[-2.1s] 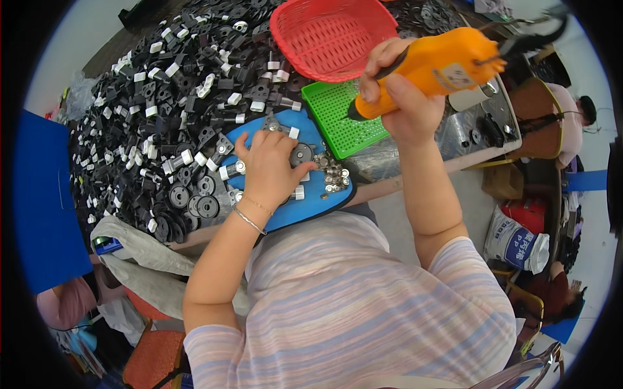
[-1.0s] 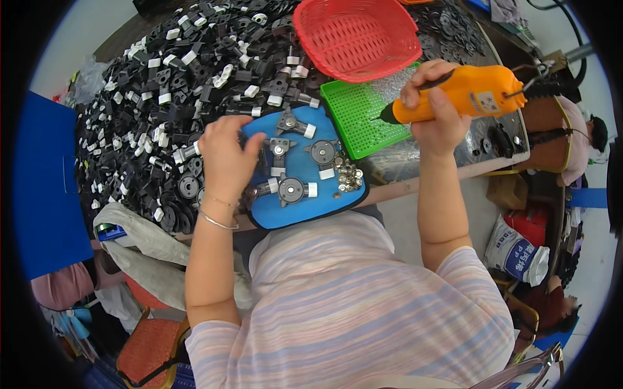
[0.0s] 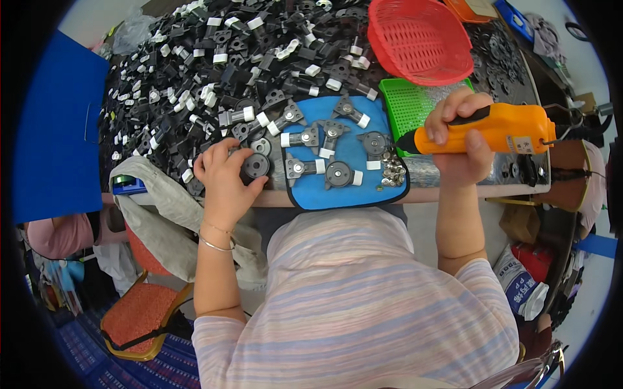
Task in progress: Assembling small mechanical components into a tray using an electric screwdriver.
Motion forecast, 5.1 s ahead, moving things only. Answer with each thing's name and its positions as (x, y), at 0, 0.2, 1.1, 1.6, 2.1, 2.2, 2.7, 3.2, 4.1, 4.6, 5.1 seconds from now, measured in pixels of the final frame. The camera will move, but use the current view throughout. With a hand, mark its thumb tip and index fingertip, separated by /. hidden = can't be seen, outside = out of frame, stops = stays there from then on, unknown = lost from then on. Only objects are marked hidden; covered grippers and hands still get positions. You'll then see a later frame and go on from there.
orange electric screwdriver: (484, 130) (484, 130) (476, 126) (474, 127) (473, 126) (472, 121) (411, 78) (396, 75) (495, 121) (491, 124) (497, 117)
dark grey round cover disc: (256, 166) (287, 145) (336, 129) (333, 127) (331, 133) (331, 133) (332, 133) (332, 134) (334, 132) (334, 132) hidden
dark grey round cover disc: hidden hidden hidden hidden hidden hidden hidden hidden (246, 167) (245, 167) (343, 106)
left hand: (259, 179)/(252, 153) (286, 162)/(285, 130) (317, 141)/(342, 117) (337, 141)/(327, 115) (329, 149)/(334, 121) (328, 149)/(332, 121) (330, 150)/(331, 121) (330, 150)/(330, 122) (256, 178)/(244, 155) (253, 176)/(237, 157) (351, 116)/(333, 100)
right hand: (471, 140)/(465, 107) (470, 138)/(463, 108) (444, 139)/(441, 109) (443, 140)/(436, 110) (439, 138)/(433, 107) (436, 133)/(431, 102) (359, 91)/(367, 69) (342, 95)/(351, 76) (484, 121)/(479, 96) (481, 126)/(477, 100) (477, 118)/(479, 96)

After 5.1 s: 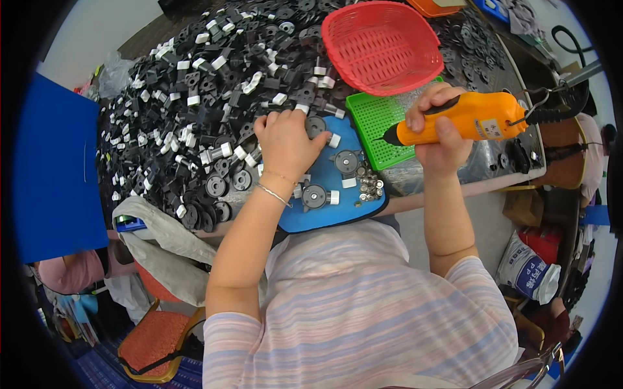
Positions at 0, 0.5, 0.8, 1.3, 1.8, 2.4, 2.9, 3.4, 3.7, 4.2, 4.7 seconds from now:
orange electric screwdriver: (460, 119) (466, 112) (464, 107) (452, 99) (451, 98) (385, 76) (351, 68) (456, 92) (458, 95) (455, 93) (472, 101)
dark grey round cover disc: (314, 127) (318, 130) (317, 131) (324, 135) stops
grey housing with white cap: (326, 136) (329, 138) (328, 139) (331, 146) (331, 147) (333, 148) (332, 148) (331, 148) (333, 148) (329, 148) (327, 149)
left hand: (324, 137)/(304, 124) (324, 139)/(304, 128) (323, 141)/(305, 129) (326, 150)/(316, 127) (326, 151)/(317, 127) (328, 152)/(318, 129) (329, 151)/(318, 131) (326, 151)/(316, 128) (326, 151)/(316, 129) (325, 149)/(316, 127) (243, 192)/(224, 176)
right hand: (437, 124)/(439, 100) (435, 114)/(441, 92) (427, 104)/(441, 87) (422, 95)/(430, 81) (419, 95)/(426, 82) (334, 93)/(341, 72) (310, 95)/(313, 74) (421, 91)/(429, 76) (426, 92)/(433, 79) (426, 92)/(431, 79) (460, 94)/(459, 77)

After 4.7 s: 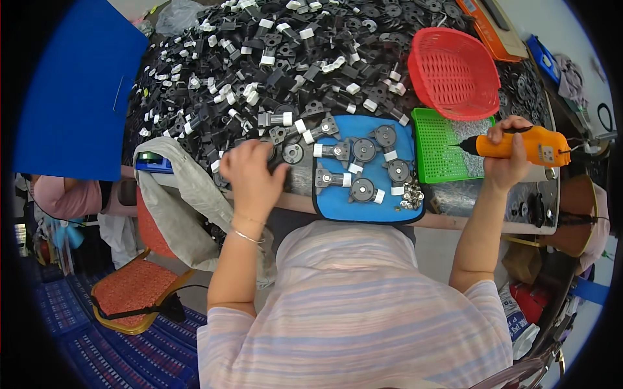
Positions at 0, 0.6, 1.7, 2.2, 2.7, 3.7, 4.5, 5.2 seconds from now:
orange electric screwdriver: (521, 146) (511, 147) (462, 129) (386, 103) (415, 105) (494, 144) (512, 151) (514, 140)
dark grey round cover disc: (268, 152) (294, 158) (339, 153) stops
dark grey round cover disc: hidden hidden hidden hidden hidden (328, 123) (320, 125) (317, 130)
left hand: (286, 167)/(273, 146) (295, 170)/(292, 143) (345, 167)/(333, 145) (346, 168)/(333, 146) (348, 168)/(335, 146) (321, 136)/(315, 135) (320, 139)/(315, 114) (317, 142)/(313, 121)
right hand: (514, 137)/(516, 123) (502, 140)/(503, 122) (416, 136)/(418, 107) (337, 126)/(346, 101) (373, 132)/(370, 105) (480, 152)/(474, 124) (496, 150)/(500, 131) (494, 125)/(502, 119)

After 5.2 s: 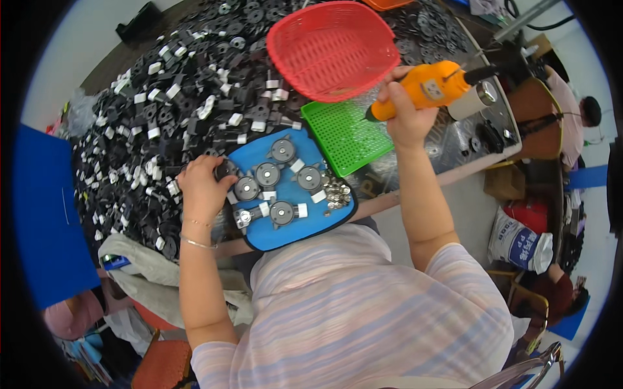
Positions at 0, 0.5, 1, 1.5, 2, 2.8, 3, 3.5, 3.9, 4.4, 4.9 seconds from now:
orange electric screwdriver: (422, 89) (417, 87) (418, 80) (249, 115) (208, 117) (352, 113) (368, 118) (389, 136) (393, 142) (390, 145) (383, 144)
dark grey round cover disc: hidden hidden hidden hidden hidden (194, 214) (192, 212) (216, 215) (241, 219) (241, 213) (245, 213)
left hand: (232, 180)/(221, 163) (233, 184)/(222, 161) (233, 184)/(222, 163) (241, 179)/(231, 160) (243, 178)/(233, 162) (207, 221)/(190, 214) (201, 217)/(187, 212) (233, 223)/(235, 207) (227, 222)/(239, 217) (245, 220)/(225, 205) (254, 227)/(236, 200)
right hand: (390, 85)/(399, 73) (385, 83)/(393, 70) (388, 76)/(393, 65) (208, 153)/(207, 127) (186, 156)/(183, 135) (341, 127)/(325, 103) (356, 132)/(340, 103) (376, 152)/(362, 121) (374, 161)/(365, 128) (376, 162)/(365, 129) (372, 161)/(357, 129)

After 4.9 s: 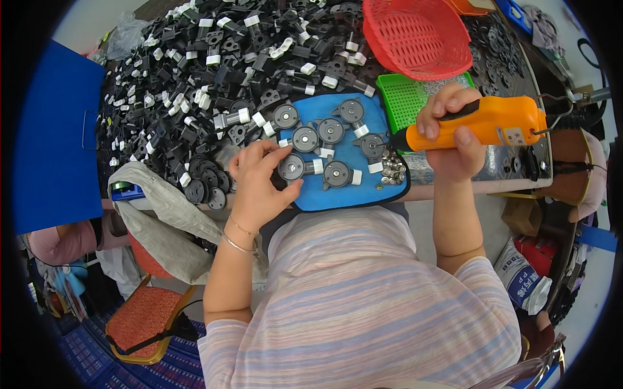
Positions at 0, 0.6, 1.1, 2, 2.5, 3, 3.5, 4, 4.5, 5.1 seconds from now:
orange electric screwdriver: (473, 124) (467, 120) (478, 117) (499, 109) (493, 107) (496, 102) (442, 132) (356, 141) (350, 135) (390, 135)
dark grey round cover disc: (291, 167) (296, 170) (297, 173) (294, 176) (293, 176) (295, 175) (302, 175) stops
left hand: (295, 184)/(285, 151) (303, 186)/(289, 159) (302, 192)/(292, 160) (304, 191)/(287, 166) (302, 192)/(286, 166) (304, 192)/(288, 165) (310, 189)/(295, 163) (310, 187)/(296, 163) (312, 186)/(297, 162) (316, 185)/(307, 167)
right hand: (462, 137)/(451, 104) (454, 135)/(445, 101) (477, 129)/(460, 95) (473, 98)/(479, 87) (464, 96)/(474, 85) (470, 93)/(475, 83) (411, 156)/(393, 117) (291, 191)/(293, 152) (300, 182)/(297, 147) (361, 168)/(344, 127)

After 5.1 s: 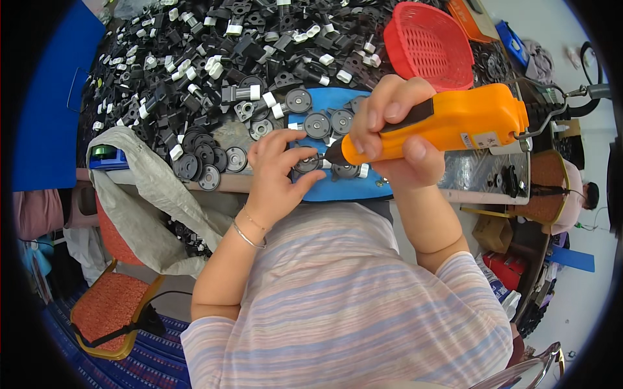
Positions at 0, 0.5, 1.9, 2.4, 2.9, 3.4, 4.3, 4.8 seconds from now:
orange electric screwdriver: (438, 124) (440, 130) (416, 111) (372, 114) (390, 127) (391, 117) (410, 103) (422, 109)
left hand: (318, 175)/(312, 155) (309, 167)/(305, 164) (315, 175)/(295, 151) (313, 173)/(296, 152) (313, 173)/(295, 152) (313, 173)/(297, 153) (308, 167)/(302, 149) (308, 160)/(306, 155)
right hand: (409, 149)/(393, 110) (423, 161)/(395, 120) (363, 140)/(352, 102) (299, 154)/(303, 123) (336, 167)/(324, 126) (340, 161)/(325, 124) (359, 133)/(350, 106) (379, 140)/(362, 106)

